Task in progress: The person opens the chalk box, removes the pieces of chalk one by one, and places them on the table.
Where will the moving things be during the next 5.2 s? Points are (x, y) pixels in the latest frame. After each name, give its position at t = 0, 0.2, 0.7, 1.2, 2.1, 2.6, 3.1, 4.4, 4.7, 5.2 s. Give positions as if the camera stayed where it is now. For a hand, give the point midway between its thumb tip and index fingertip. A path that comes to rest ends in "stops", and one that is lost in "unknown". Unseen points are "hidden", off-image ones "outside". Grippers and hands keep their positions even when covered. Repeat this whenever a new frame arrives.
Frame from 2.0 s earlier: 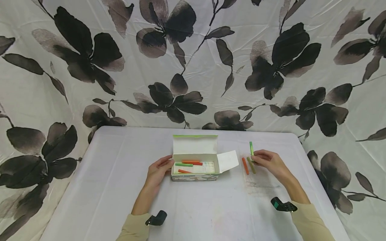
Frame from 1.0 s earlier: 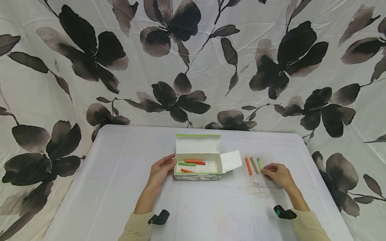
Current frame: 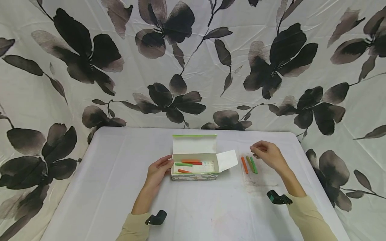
orange chalk stick: (184, 171) (184, 171) (184, 171) (184, 171) (184, 171) (183, 172) (183, 173) (207, 156) (217, 153) (235, 149)
right hand: (244, 147) (239, 145) (220, 146) (202, 154) (183, 165) (179, 171) (181, 171) (200, 155) (210, 151) (228, 147)

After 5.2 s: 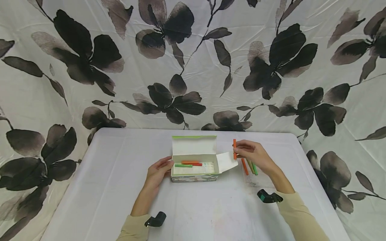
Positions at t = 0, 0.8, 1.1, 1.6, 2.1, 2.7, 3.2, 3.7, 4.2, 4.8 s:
orange chalk stick: (235, 149) (255, 158) (260, 165) (258, 169) stops
right hand: (229, 147) (250, 156) (253, 162) (252, 167) (253, 159) (243, 147) (226, 145) (206, 152) (192, 163) (185, 171)

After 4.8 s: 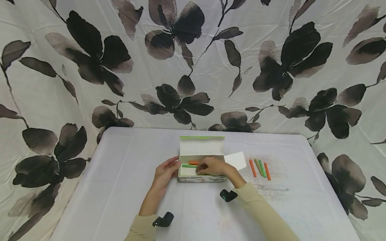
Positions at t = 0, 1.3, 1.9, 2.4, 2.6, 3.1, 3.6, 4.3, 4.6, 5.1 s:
pale yellow chalk stick: hidden (188, 174) (198, 165) (210, 159) (217, 158) (235, 151) (254, 149) (270, 161) (273, 167) (271, 171)
right hand: (192, 172) (188, 173) (195, 167) (206, 162) (212, 159) (228, 151) (247, 151) (262, 162) (265, 168) (265, 171)

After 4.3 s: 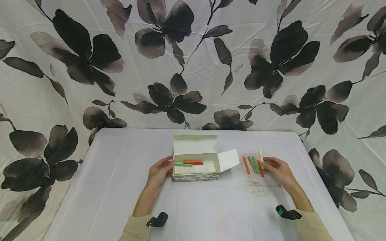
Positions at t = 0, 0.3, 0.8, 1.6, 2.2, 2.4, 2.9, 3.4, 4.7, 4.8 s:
pale yellow chalk stick: (262, 158) (265, 163) (263, 167) stops
right hand: (255, 159) (258, 166) (259, 168) (248, 151) (224, 146) (215, 148) (197, 159) (188, 167) (190, 166) (191, 163)

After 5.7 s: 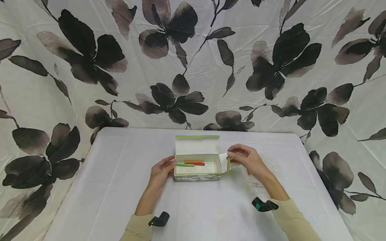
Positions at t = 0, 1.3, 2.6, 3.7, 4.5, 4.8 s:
olive chalk stick: (229, 165) (251, 186) stops
right hand: (223, 152) (243, 175) (241, 158) (210, 151) (191, 168) (191, 173)

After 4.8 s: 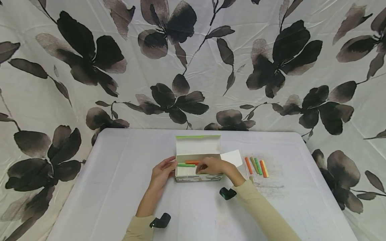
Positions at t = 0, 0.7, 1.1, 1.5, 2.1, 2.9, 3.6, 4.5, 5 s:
lime green chalk stick: hidden hidden hidden hidden (200, 162) (226, 155) (254, 163) (260, 182) (259, 182)
right hand: (192, 173) (191, 174) (189, 174) (191, 172) (199, 162) (224, 158) (251, 166) (258, 185) (257, 185)

